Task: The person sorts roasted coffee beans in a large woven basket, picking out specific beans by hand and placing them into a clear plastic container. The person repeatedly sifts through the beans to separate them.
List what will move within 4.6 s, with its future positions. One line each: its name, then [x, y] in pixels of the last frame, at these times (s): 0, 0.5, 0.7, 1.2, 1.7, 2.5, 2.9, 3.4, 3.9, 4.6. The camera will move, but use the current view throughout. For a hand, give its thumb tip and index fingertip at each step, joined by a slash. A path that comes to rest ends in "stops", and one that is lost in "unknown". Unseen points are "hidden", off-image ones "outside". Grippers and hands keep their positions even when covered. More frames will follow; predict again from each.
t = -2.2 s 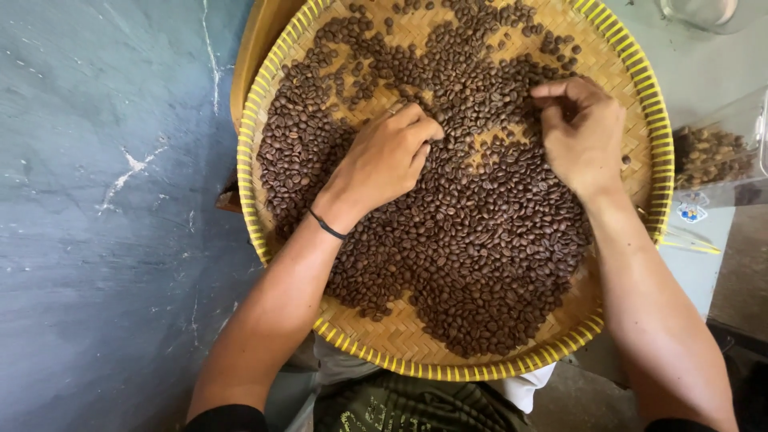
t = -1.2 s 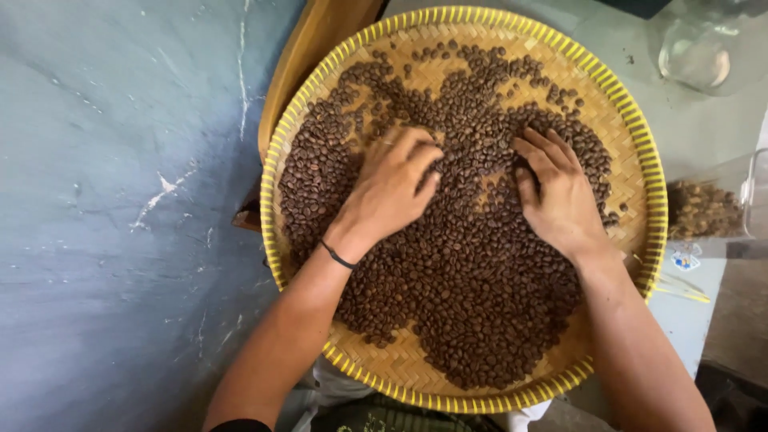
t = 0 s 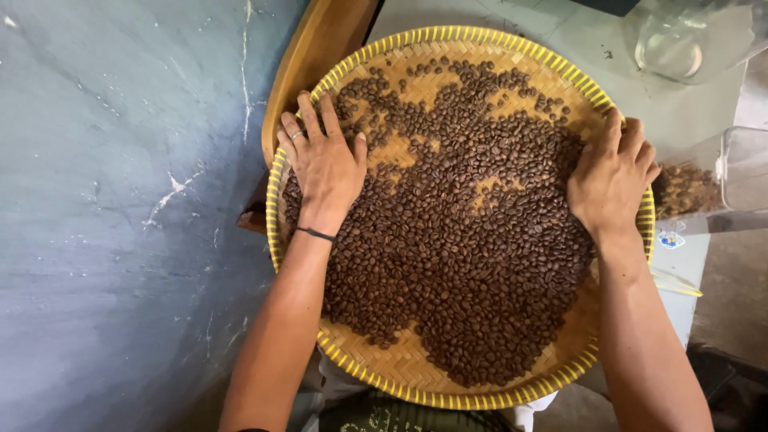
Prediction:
left hand: [360, 135]/[322, 94] [370, 140]/[331, 98] [417, 171]/[402, 133] [430, 194]/[445, 162] [446, 195]/[453, 182] [322, 138]/[315, 124] [328, 133]/[324, 129] [335, 123]/[329, 124] [411, 184]/[414, 187] [420, 189]/[407, 190]
right hand: [595, 148]/[615, 111] [565, 141]/[582, 104] [497, 167]/[508, 130] [462, 198]/[453, 186] [464, 202]/[452, 184] [453, 219]/[438, 190] [455, 222]/[440, 190] [457, 221]/[441, 191] [461, 215]/[448, 200] [460, 214]/[452, 200]

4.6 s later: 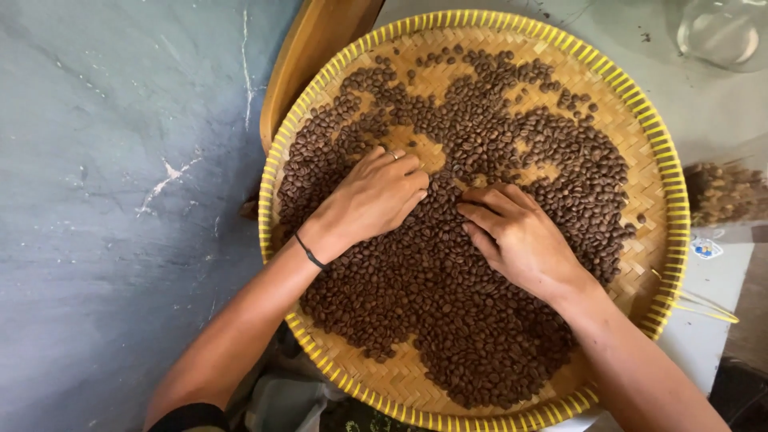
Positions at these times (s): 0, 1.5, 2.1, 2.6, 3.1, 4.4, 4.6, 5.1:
left hand: [424, 196]/[410, 196] [488, 184]/[497, 169] [450, 183]/[461, 187] [450, 175]/[441, 190] [308, 126]/[329, 106] [335, 124]/[335, 134] [331, 133]/[335, 147] [362, 123]/[365, 130]
right hand: [466, 225]/[458, 210] [493, 190]/[490, 177] [487, 205]/[481, 185] [482, 213]/[472, 196] stops

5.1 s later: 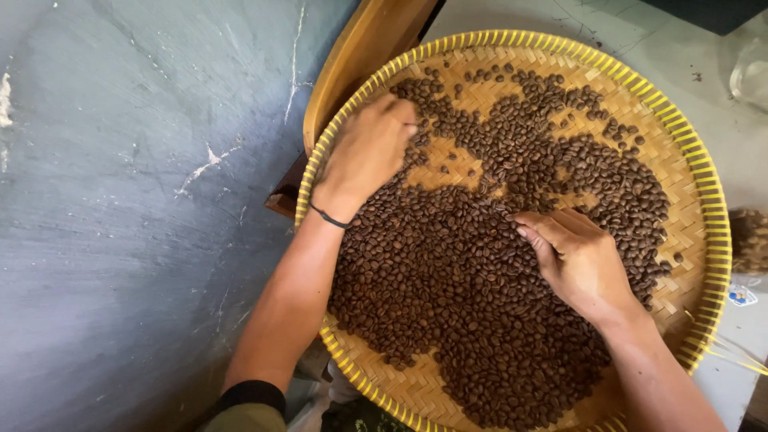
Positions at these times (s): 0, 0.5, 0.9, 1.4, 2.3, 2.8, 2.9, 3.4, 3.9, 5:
small handful of roasted coffee beans: hidden hidden hidden [503, 177] [491, 190] [514, 212] [516, 212] [545, 218] hidden hidden
left hand: [409, 133]/[410, 139] [441, 150]/[447, 142] [446, 155]/[456, 144] [503, 176]/[508, 176] [506, 190]/[509, 187] [541, 217]/[524, 212] [542, 219]/[526, 214] [549, 230]/[547, 212] [590, 270]/[615, 240] [504, 250]/[519, 228]
right hand: [520, 238]/[512, 221] [521, 231]/[512, 224] [523, 229]/[514, 221] [539, 215]/[533, 205] [536, 217]/[529, 206] [530, 225]/[528, 210] [531, 227]/[527, 211] [556, 219]/[547, 200] outside [573, 297]/[569, 244]

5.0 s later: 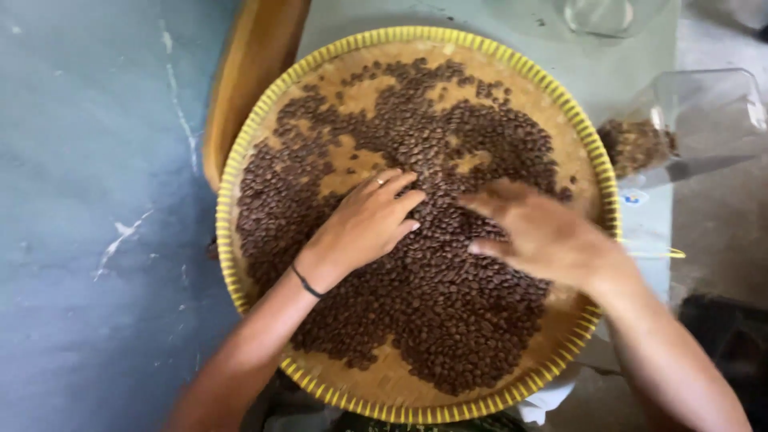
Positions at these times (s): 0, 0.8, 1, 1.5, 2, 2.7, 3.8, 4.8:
clear plastic container: [682, 127] [687, 124] [705, 115] [472, 163] [462, 181] [464, 155] [504, 137] [548, 108]
left hand: [415, 226]/[421, 202] [412, 202]/[414, 195] [412, 199]/[416, 190] [427, 217]/[381, 107] [426, 211]/[391, 117] [427, 214]/[377, 116] [424, 206]/[417, 148] [417, 196]/[410, 145]
right hand: [473, 246]/[459, 201] [631, 150]/[657, 142] [669, 143]/[678, 148] [484, 215]/[473, 219] [455, 232]/[458, 230] [494, 210]/[488, 221] [530, 198]/[515, 214] [554, 182]/[548, 191]

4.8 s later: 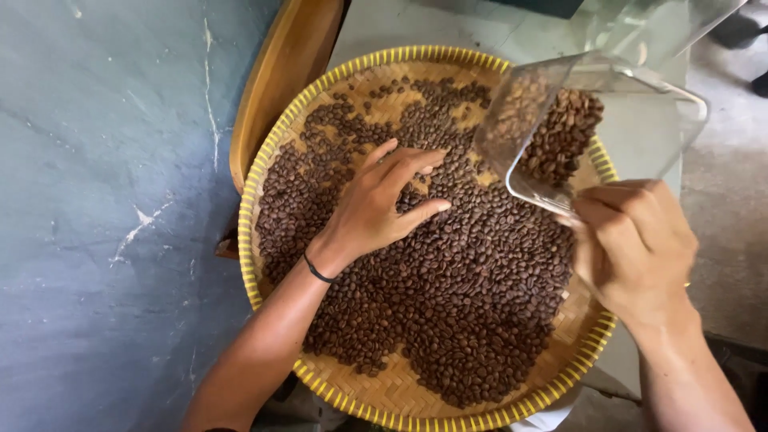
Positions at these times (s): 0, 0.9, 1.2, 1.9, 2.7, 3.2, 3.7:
clear plastic container: [582, 132] [702, 96] [672, 110] [627, 117] stops
left hand: [447, 206]/[444, 156] [445, 204]/[454, 188] [444, 214]/[450, 201] [436, 223]/[442, 214] [425, 212]/[426, 212] [418, 202]/[422, 194] [381, 156]/[354, 117]
right hand: [583, 202]/[577, 210] [684, 136]/[691, 140] [662, 136]/[671, 141] [504, 184]/[509, 152] [457, 211]/[441, 202] [445, 205]/[437, 201] [456, 199]/[442, 198]

